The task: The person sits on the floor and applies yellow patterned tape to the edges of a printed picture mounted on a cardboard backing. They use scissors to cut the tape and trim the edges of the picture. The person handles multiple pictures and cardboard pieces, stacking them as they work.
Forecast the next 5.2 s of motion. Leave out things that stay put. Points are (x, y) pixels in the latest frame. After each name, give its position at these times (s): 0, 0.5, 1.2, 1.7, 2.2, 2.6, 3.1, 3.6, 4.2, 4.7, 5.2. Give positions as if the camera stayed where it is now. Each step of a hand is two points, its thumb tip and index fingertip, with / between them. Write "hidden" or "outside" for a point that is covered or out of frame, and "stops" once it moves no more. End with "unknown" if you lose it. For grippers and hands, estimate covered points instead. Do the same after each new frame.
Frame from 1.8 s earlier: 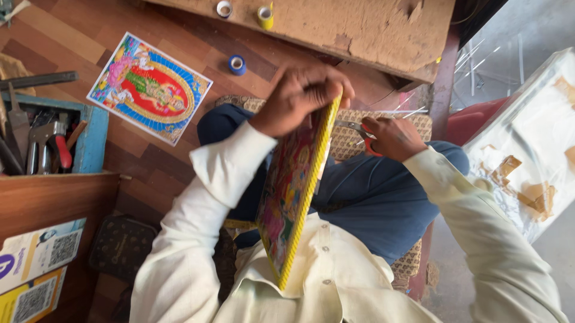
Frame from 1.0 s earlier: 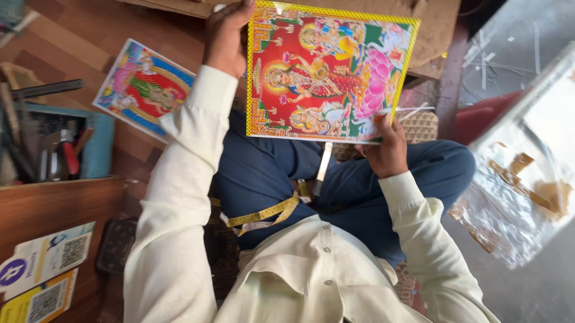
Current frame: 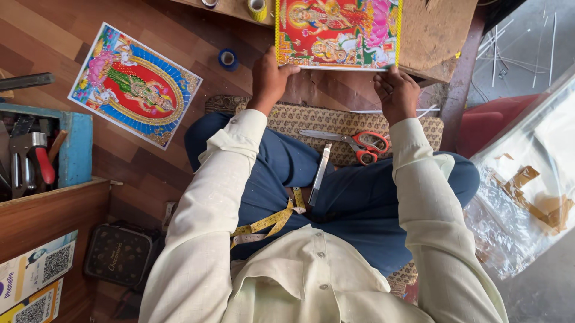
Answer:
red deity picture with yellow taped edges: (338, 25) (343, 22) (344, 39) stops
yellow patterned tape roll: (257, 9) (259, 9) (333, 94) (332, 94) (248, 81) (258, 72) (258, 70) (259, 72) (266, 70) stops
left hand: (299, 66)/(287, 52) (270, 29)/(254, 2) (323, 102)/(325, 94) (336, 107)/(329, 104) (271, 89)/(247, 93) (271, 76)/(264, 75) (272, 73)/(266, 74) (274, 76)/(268, 73) (281, 72)/(273, 74) stops
right hand: (394, 61)/(385, 63) (396, 66)/(388, 63) (343, 99)/(343, 87) (343, 96)/(342, 98) (393, 80)/(390, 85) (396, 80)/(393, 87) (396, 80)/(393, 88) (399, 80)/(396, 86) (404, 77)/(404, 77) stops

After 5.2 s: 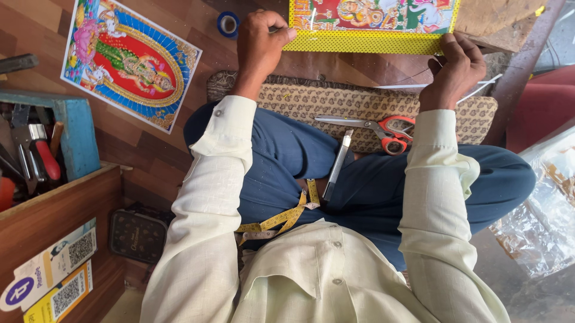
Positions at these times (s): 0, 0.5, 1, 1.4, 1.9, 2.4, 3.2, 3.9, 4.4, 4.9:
red deity picture with yellow taped edges: (372, 14) (372, 14) (372, 14) (372, 14) (372, 14) (372, 14) (372, 14) (372, 14) outside outside
orange-handled scissors: (372, 126) (372, 126) (372, 126) (372, 126) (371, 125) (354, 159) (318, 90) (374, 115) (367, 115) (367, 115)
yellow patterned tape roll: (275, 33) hidden hidden hidden hidden hidden hidden hidden hidden outside
left hand: (294, 32)/(284, 30) (288, 32)/(288, 34) (292, 29)/(294, 28) (292, 27)/(294, 27) (314, 24)/(313, 28) (321, 21)/(319, 24) (319, 25)/(323, 23) unknown
right hand: (452, 37)/(452, 35) (455, 34)/(456, 31) (295, 79)/(318, 25) (403, 61)/(458, 20) (388, 132)/(399, 115) (352, 161)/(359, 135) (322, 99)/(317, 90) (394, 142)/(384, 108) (396, 6)/outside (419, 27)/(429, 8)

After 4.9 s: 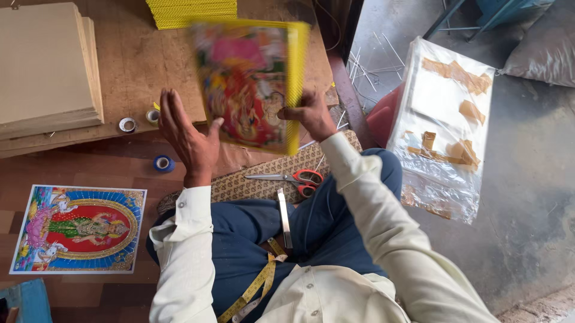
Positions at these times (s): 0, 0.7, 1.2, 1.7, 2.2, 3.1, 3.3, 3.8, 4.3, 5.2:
red deity picture with yellow taped edges: (252, 85) (258, 136) (264, 139) (264, 145) (259, 150) (253, 151) (260, 148) (266, 152) stops
left hand: (221, 119)/(171, 94) (205, 137)/(201, 131) (207, 133)/(208, 139) (209, 138)/(209, 149) (214, 136)/(217, 146) (204, 131)/(210, 144) (221, 143)/(221, 133) (250, 144)/(255, 139) (220, 146)/(217, 140) (201, 137)/(203, 137)
right hand: (280, 113)/(279, 103) (291, 127)/(288, 93) (312, 109)/(313, 113) (318, 112)/(323, 118) (298, 117)/(308, 96) (262, 125)/(271, 123) (264, 125)/(271, 123) (270, 132)/(267, 127) (306, 125)/(307, 119) (304, 111)/(309, 109)

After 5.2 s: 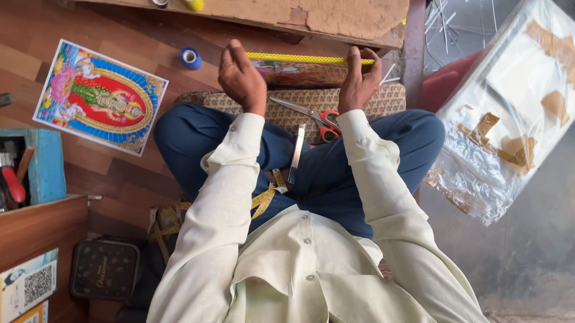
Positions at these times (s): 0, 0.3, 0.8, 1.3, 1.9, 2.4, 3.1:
red deity picture with yellow taped edges: (301, 70) (301, 69) (307, 23) (301, 86) (252, 84) stops
left hand: (236, 40)/(238, 42) (228, 35)/(236, 34) outside outside outside/(208, 5) unknown
right hand: (357, 45)/(364, 46) (376, 44)/(357, 46) outside/(390, 6) (325, 23)/outside (352, 87)/(347, 88) (328, 103)/(324, 85) (328, 96)/(325, 90)

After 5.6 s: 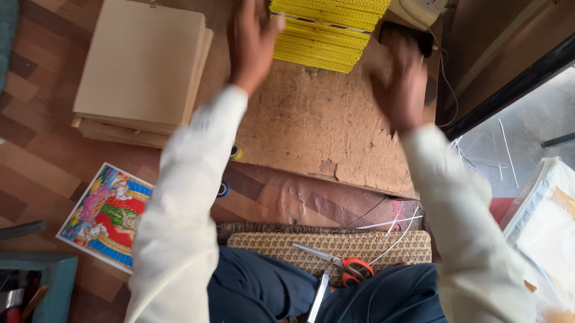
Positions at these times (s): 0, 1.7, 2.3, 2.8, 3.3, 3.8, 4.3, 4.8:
plain brown cardboard sheet: (139, 63) (131, 94) (326, 149) (326, 142) (323, 141) (335, 143) (385, 149) (384, 152)
right hand: (372, 78)/(387, 50) (324, 228)/(327, 217) (342, 204)/(346, 193) (359, 189)/(355, 187) (353, 185)/(347, 183) (339, 196)/(354, 182) (359, 181)/(351, 185) (357, 185)/(352, 185)

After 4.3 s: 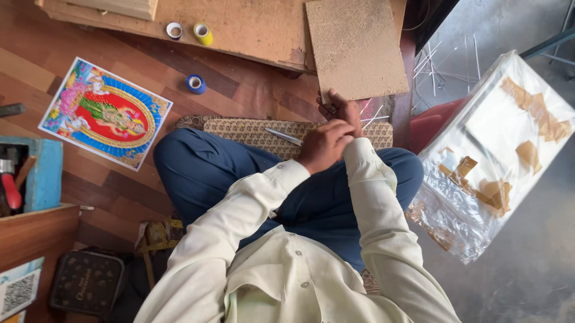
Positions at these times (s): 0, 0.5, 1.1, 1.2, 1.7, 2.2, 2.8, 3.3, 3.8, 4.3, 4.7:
plain brown cardboard sheet: (356, 47) (354, 48) (283, 49) (275, 52) (271, 47) (283, 43) (289, 47) (291, 63) (291, 42) stops
left hand: (350, 138)/(351, 129) (320, 129)/(318, 123) (275, 86)/(271, 80) (263, 97)/(258, 89) (253, 84)/(249, 81) (310, 109)/(318, 85) (269, 96)/(243, 67) (277, 86)/(252, 65) (147, 116)/(122, 103) (146, 92)/(125, 72) (137, 99)/(109, 86)
right hand: (331, 81)/(324, 87) (329, 84)/(325, 86) (310, 106)/(316, 81) (307, 108)/(312, 82) (299, 109)/(310, 81) (326, 86)/(316, 86) (326, 86)/(324, 80) (322, 100)/(322, 88) (322, 107)/(323, 103) (303, 119)/(308, 110) (298, 116)/(304, 110)

